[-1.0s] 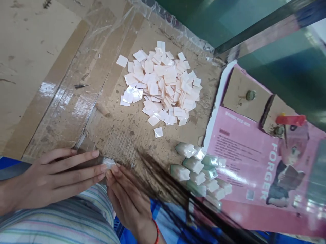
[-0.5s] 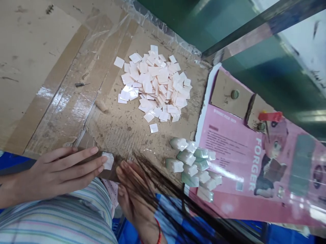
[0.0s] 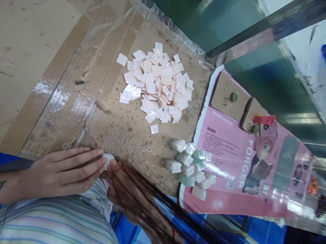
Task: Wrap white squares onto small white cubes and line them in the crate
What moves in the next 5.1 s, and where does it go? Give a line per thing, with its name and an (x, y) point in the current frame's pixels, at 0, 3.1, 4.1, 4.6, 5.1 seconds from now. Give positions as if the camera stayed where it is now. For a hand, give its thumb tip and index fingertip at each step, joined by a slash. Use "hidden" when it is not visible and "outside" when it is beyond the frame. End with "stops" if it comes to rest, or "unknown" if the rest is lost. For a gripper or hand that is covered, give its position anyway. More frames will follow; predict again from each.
left hand: (82, 172)/(99, 171) (77, 166)/(96, 169) (85, 168)/(101, 174) (87, 172)/(101, 173) (85, 170)/(100, 173)

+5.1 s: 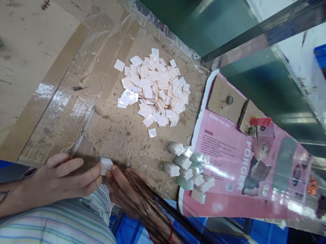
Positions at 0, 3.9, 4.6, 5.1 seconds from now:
small white-green cube with white square top: (106, 166) (107, 185) (112, 188) (110, 186)
right hand: (109, 188)/(106, 185) (107, 193)/(103, 167) (108, 191)/(117, 174) (108, 192)/(114, 173)

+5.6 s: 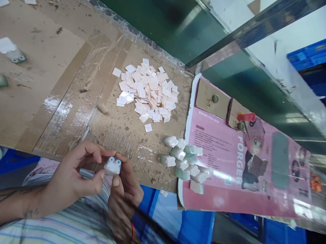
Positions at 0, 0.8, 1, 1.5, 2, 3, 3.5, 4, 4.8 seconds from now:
small white-green cube with white square top: (113, 166) (113, 165) (112, 164) (114, 162) (114, 160) (110, 163) (187, 115) stops
small white-green cube: (3, 81) (3, 81) (3, 81) (3, 81) (3, 81) outside outside (26, 110) (110, 152)
thin white square: (148, 127) (148, 127) (148, 127) (148, 127) (148, 127) (148, 127) (148, 127) (146, 127) (109, 182)
left hand: (102, 170)/(95, 163) (102, 167)/(88, 168) (102, 166)/(88, 167) (100, 169)/(97, 159) unknown
right hand: (114, 170)/(113, 156) (112, 169)/(110, 155) (113, 169)/(110, 155) (115, 166)/(112, 153) (115, 164)/(112, 151) (99, 175)/(114, 150) (184, 111)/(190, 112) (141, 131)/(143, 128) (107, 182)/(109, 174)

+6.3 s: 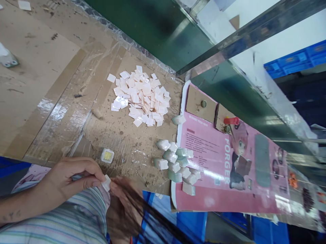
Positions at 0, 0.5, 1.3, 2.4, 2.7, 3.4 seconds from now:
thin white square: (106, 182) (110, 162) (110, 157) stops
left hand: (98, 175)/(102, 181) (102, 157)/(108, 147) (100, 155)/(107, 149) (103, 157)/(108, 152) (104, 155)/(109, 152) (100, 157)/(109, 153)
right hand: (108, 189)/(111, 184) (114, 181)/(105, 168) unknown

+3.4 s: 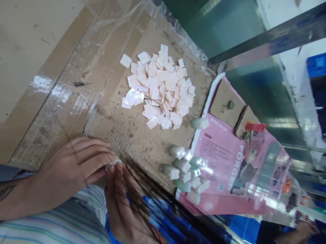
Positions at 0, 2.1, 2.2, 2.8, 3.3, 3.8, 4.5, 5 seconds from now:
right hand: (111, 193)/(107, 170) (112, 198)/(105, 171) (113, 198)/(105, 171) (120, 183)/(106, 174) (117, 193)/(110, 173) (130, 164)/(133, 153) (121, 167)/(127, 151) (119, 166)/(125, 151)

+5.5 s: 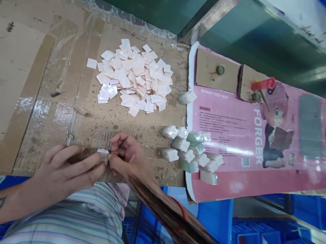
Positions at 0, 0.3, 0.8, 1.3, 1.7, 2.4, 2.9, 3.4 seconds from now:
left hand: (87, 171)/(103, 168) (88, 167)/(103, 165) (93, 172)/(103, 168) (90, 168)/(104, 167) (91, 169)/(104, 168) (91, 168)/(105, 167) (91, 166)/(104, 165) (80, 156)/(83, 159)
right hand: (107, 158)/(110, 142) (110, 154)/(114, 144) (104, 155)/(113, 149) (102, 156)/(118, 152) (103, 156)/(117, 151) (103, 156)/(114, 148) (105, 155)/(113, 147) (126, 163)/(122, 161)

